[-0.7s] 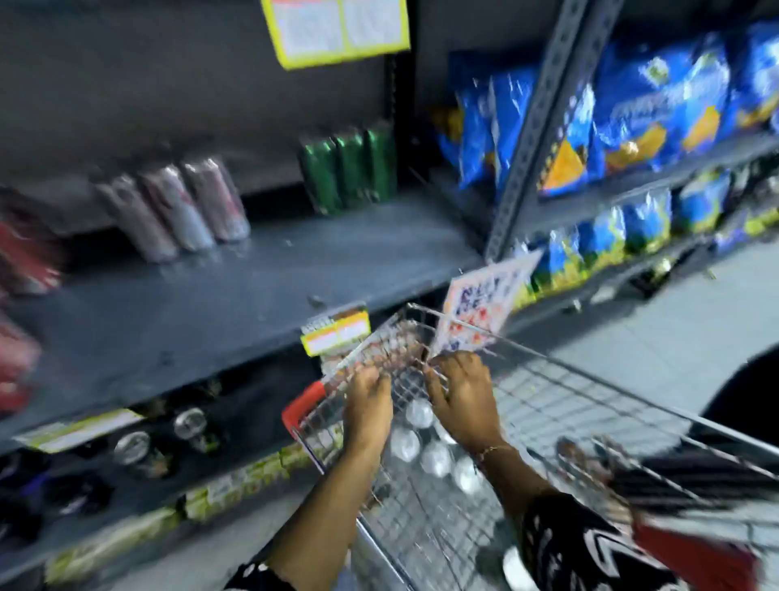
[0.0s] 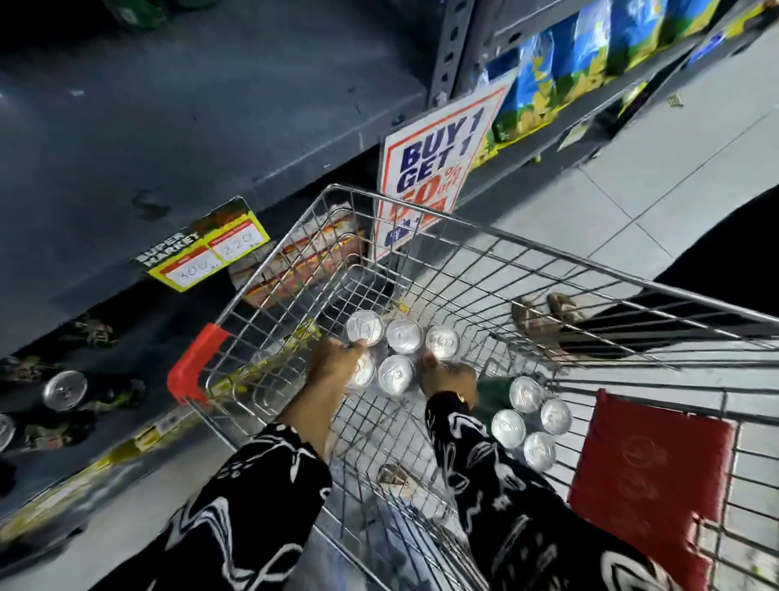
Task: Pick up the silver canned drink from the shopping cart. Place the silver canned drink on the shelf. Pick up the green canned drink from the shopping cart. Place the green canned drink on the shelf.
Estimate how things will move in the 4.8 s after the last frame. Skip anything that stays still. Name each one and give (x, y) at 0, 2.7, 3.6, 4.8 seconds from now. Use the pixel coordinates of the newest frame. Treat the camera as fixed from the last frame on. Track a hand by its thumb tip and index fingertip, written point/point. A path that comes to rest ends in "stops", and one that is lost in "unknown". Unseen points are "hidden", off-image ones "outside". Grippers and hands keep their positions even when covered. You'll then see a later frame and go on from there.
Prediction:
six-pack of silver cans: (396, 353) hidden outside outside
six-pack of green cans: (520, 420) (486, 424) (138, 26) outside
left hand: (361, 338)/(346, 349) (451, 395)/(458, 408) outside/(10, 10) outside/(91, 1)
right hand: (430, 348)/(441, 368) (527, 376)/(533, 407) outside outside

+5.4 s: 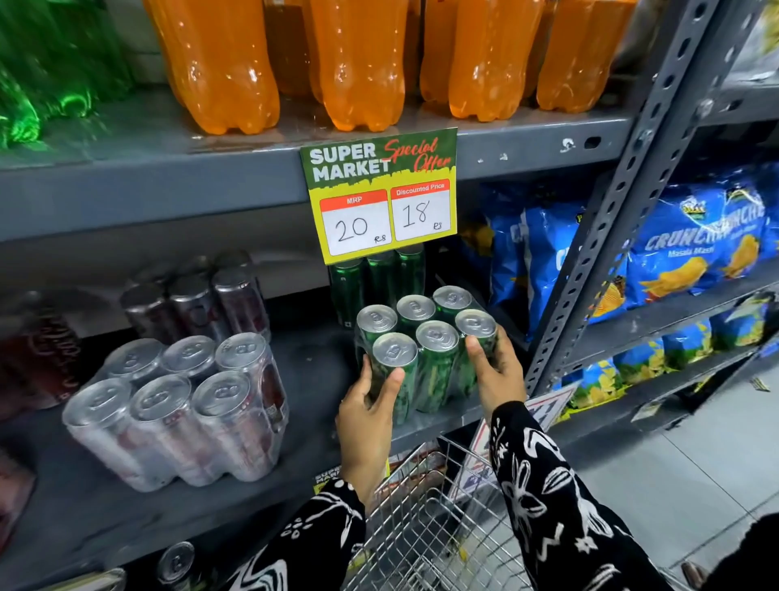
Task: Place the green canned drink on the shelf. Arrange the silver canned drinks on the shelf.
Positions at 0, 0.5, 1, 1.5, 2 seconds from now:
six-pack of silver cans: (183, 408) (183, 408) (183, 408) (190, 404) (208, 411)
left hand: (405, 368)/(368, 351) (404, 363)/(370, 348) (211, 395)/(197, 365) (117, 419)/(107, 404) (143, 426)/(119, 450)
right hand: (464, 336)/(474, 322) (462, 335)/(474, 320) (282, 406)/(298, 365) (201, 416)/(258, 364) (243, 407)/(270, 360)

